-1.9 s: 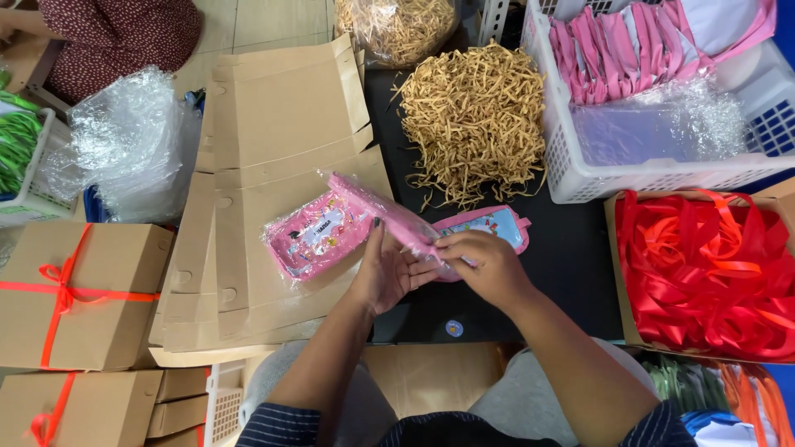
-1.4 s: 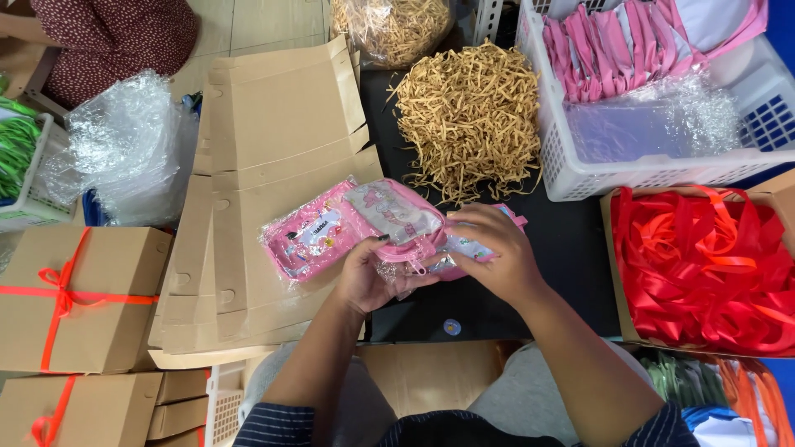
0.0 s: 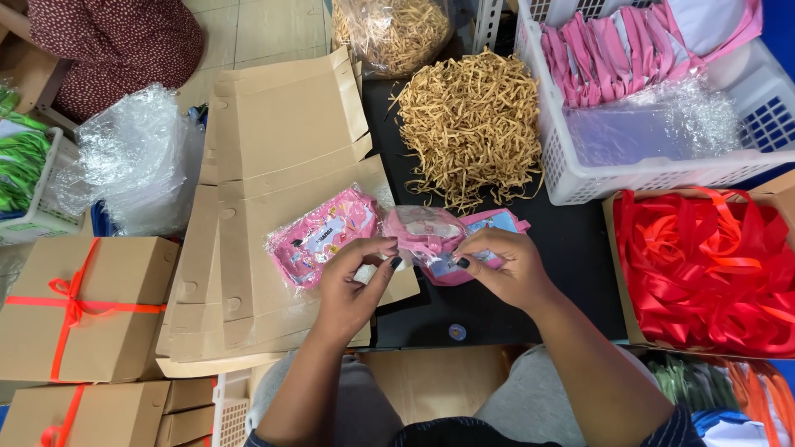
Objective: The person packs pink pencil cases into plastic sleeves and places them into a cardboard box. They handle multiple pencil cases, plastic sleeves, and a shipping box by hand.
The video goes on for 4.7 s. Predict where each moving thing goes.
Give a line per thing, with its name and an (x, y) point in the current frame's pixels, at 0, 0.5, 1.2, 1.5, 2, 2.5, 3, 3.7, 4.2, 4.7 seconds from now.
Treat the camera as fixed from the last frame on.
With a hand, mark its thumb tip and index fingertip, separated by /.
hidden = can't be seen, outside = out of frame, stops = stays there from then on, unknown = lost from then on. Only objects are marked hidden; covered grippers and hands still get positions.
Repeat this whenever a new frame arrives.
pink pencil case in clear wrap: (425, 231) (429, 236) (429, 241) (431, 240) (424, 233) (421, 228) (453, 218) (441, 259) stops
left hand: (396, 261)/(392, 242) (407, 262)/(352, 208) (411, 245)/(415, 257) (411, 247)/(406, 261) (404, 259)/(385, 246) (399, 254)/(381, 243) (397, 243)/(366, 207) (436, 268)/(432, 231) (438, 275)/(427, 238) (439, 275)/(427, 238)
right hand: (459, 254)/(457, 258) (466, 240)/(463, 242) (467, 231)/(473, 242) (462, 238)/(473, 245) (453, 246)/(468, 236) (431, 280)/(437, 243) (511, 216)/(519, 202) (458, 253)/(459, 218) stops

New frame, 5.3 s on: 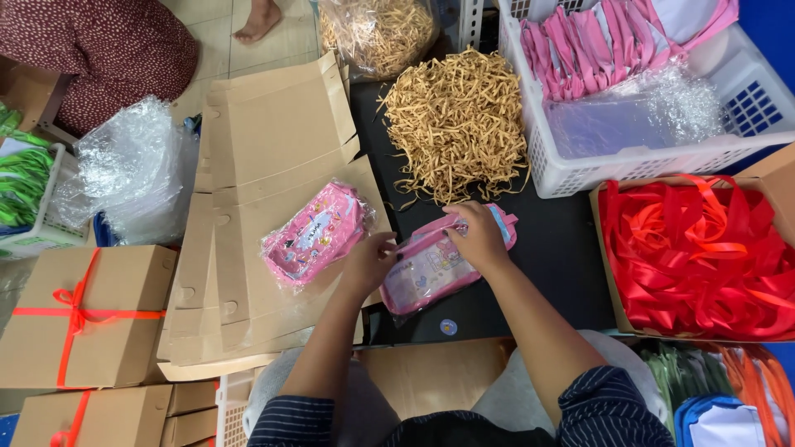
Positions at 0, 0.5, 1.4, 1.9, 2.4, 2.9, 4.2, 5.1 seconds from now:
pink pencil case in clear wrap: (430, 267) (339, 234) (317, 234) stops
clear plastic sleeve: hidden hidden hidden hidden (606, 121) (499, 99) (375, 210) (388, 183)
left hand: (400, 255)/(397, 234) (291, 231)/(298, 220) (359, 232)/(358, 221) (360, 235)/(359, 222) (362, 237)/(361, 223) (385, 238)/(388, 221) (380, 227)/(378, 218) (322, 214)/(318, 205)
right hand: (450, 232)/(443, 210) (468, 202)/(460, 190) (559, 158)/(568, 123) (563, 158)/(558, 132) (583, 134)/(578, 127) (511, 132)/(519, 113) (466, 214)/(463, 200) (485, 207)/(481, 189)

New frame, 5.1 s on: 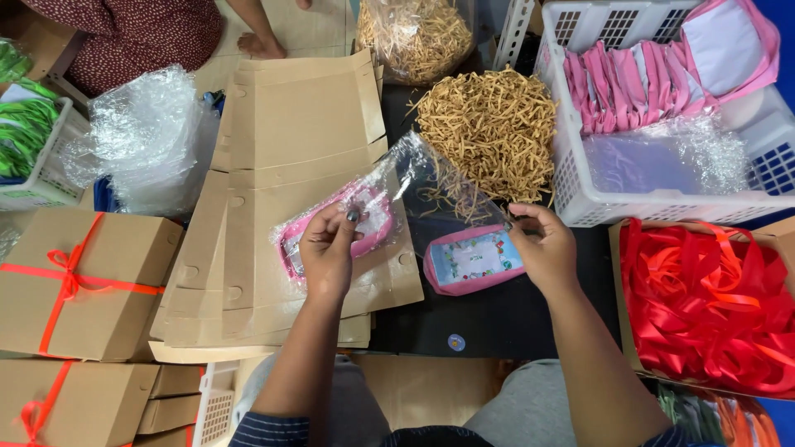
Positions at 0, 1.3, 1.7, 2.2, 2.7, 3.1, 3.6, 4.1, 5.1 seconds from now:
pink pencil case with blue name panel: (476, 258) (476, 258) (476, 258) (476, 258) (476, 258) (476, 258) (476, 258) (476, 258) (472, 275)
clear plastic sleeve: (422, 192) (475, 231) (460, 238) (444, 249) (419, 207) (414, 199) (419, 204) (399, 196) (397, 210)
left hand: (352, 215)/(349, 205) (455, 283)/(455, 274) (407, 242)/(403, 235) (422, 253)/(422, 229) (401, 236)/(384, 203) (403, 240)/(379, 199) (415, 252)/(384, 201) (377, 236)/(330, 201) (391, 233)/(390, 218)
right hand: (514, 230)/(512, 212) (514, 236)/(523, 215) (502, 242)/(517, 239) (485, 259)/(483, 254) (472, 260)/(477, 259) (470, 255)/(475, 254) (462, 254)/(457, 249) (464, 266)/(459, 264) (487, 267)/(491, 251)

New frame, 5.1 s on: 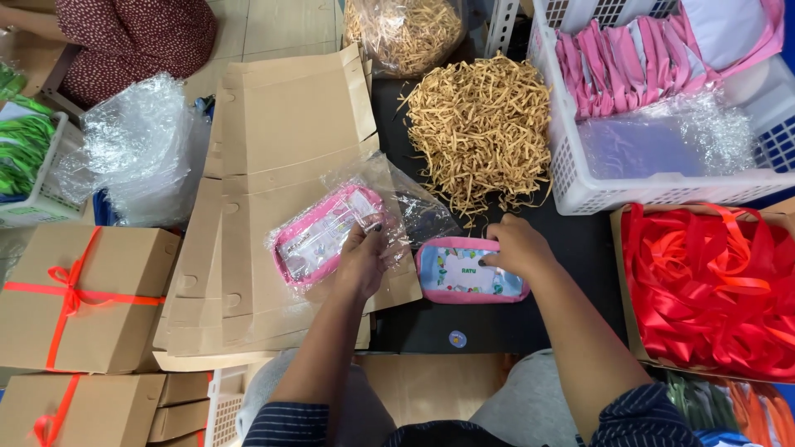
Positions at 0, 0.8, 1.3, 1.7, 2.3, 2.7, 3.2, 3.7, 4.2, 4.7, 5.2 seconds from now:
pink pencil case with blue name panel: (472, 271) (467, 252) (458, 248) (463, 239) (451, 243) (442, 242) (432, 242) (431, 239) (427, 238) (397, 220) (394, 209)
clear plastic sleeve: (391, 209) (372, 204) (369, 197) (355, 206) (364, 202) (364, 201) (366, 202) (343, 157) (350, 151) (333, 187) (364, 192)
left hand: (386, 232)/(384, 218) (364, 226)/(362, 219) (383, 220)/(371, 223) (366, 218)/(357, 218) (379, 220)/(367, 219) (381, 219)/(372, 215) (392, 224)/(366, 202) (412, 229)/(406, 212) (402, 226)/(402, 211) (352, 218)/(353, 209) (389, 226)/(393, 214)
right hand: (487, 261)/(490, 245) (486, 243)/(482, 232) (482, 243)/(476, 228) (486, 235)/(484, 222) (473, 238)/(472, 224) (462, 240)/(465, 225) (455, 245)/(457, 228) (454, 240)/(458, 227) (455, 251)/(458, 228) (457, 256)/(454, 223) (452, 250)/(456, 213)

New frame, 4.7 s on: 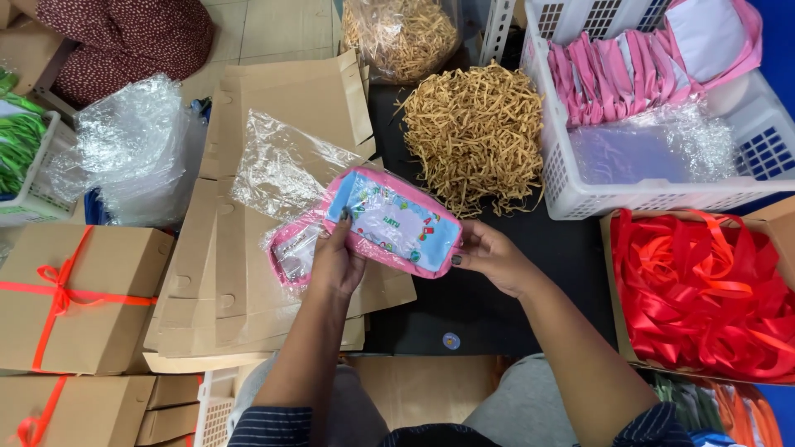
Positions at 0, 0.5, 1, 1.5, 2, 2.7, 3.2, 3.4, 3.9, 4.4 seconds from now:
pink pencil case with blue name panel: (393, 222) (390, 211) (380, 206) (393, 210) (392, 211) (388, 206) (383, 212) (383, 212) (374, 209) (375, 210)
clear plastic sleeve: (329, 189) (360, 194) (364, 194) (375, 196) (375, 197) (374, 195) (374, 203) stops
left hand: (347, 220)/(349, 211) (385, 227)/(388, 216) (393, 229)/(394, 214) (410, 244)/(407, 228) (410, 240)/(411, 226) (399, 228)/(402, 221) (390, 226)/(392, 223) (390, 229)/(393, 225) (382, 223)/(382, 220) (381, 224)/(384, 217)
right hand: (451, 258)/(448, 226) (447, 252)/(450, 215) (463, 236)/(463, 217) (460, 236)/(458, 231) (457, 239)/(456, 235) (470, 235)/(474, 237) (467, 234)/(458, 225) (460, 236)/(455, 223) (467, 234)/(463, 232) (450, 263)/(446, 227)

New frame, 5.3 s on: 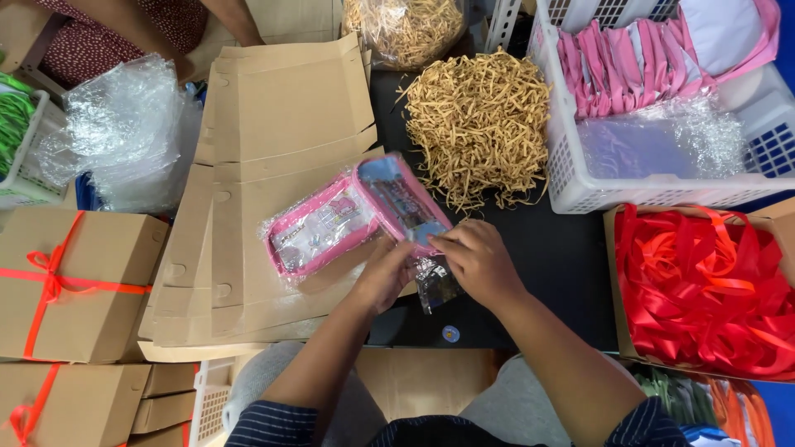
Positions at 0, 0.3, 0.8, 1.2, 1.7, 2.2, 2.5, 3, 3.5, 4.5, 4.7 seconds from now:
pink pencil case with blue name panel: (401, 204) (405, 202) (429, 223) (426, 221) (425, 231) (429, 232) (429, 220) (416, 197) (421, 214) (484, 268) (487, 267)
clear plastic sleeve: (407, 221) (414, 221) (429, 225) (426, 222) (426, 231) (429, 233) (429, 222) (416, 199) (421, 214) (484, 268) (487, 267)
left hand: (421, 237)/(423, 224) (407, 242)/(407, 233) (412, 281)/(367, 194) (417, 246)/(422, 240) (406, 234)/(410, 240) (416, 257)/(395, 242) (413, 250)/(408, 226) (397, 241)/(389, 214) (406, 245)/(389, 210) (462, 297)/(445, 264) (478, 296)/(480, 258)
right hand: (446, 245)/(429, 240) (436, 291)/(431, 230) (462, 236)/(459, 231) (463, 232)/(454, 230) (454, 243)/(452, 243) (451, 257)/(458, 248) (455, 245)/(460, 236) (498, 219)/(491, 211) (463, 240)/(464, 228) (526, 248)/(530, 229) (513, 248)/(507, 227)

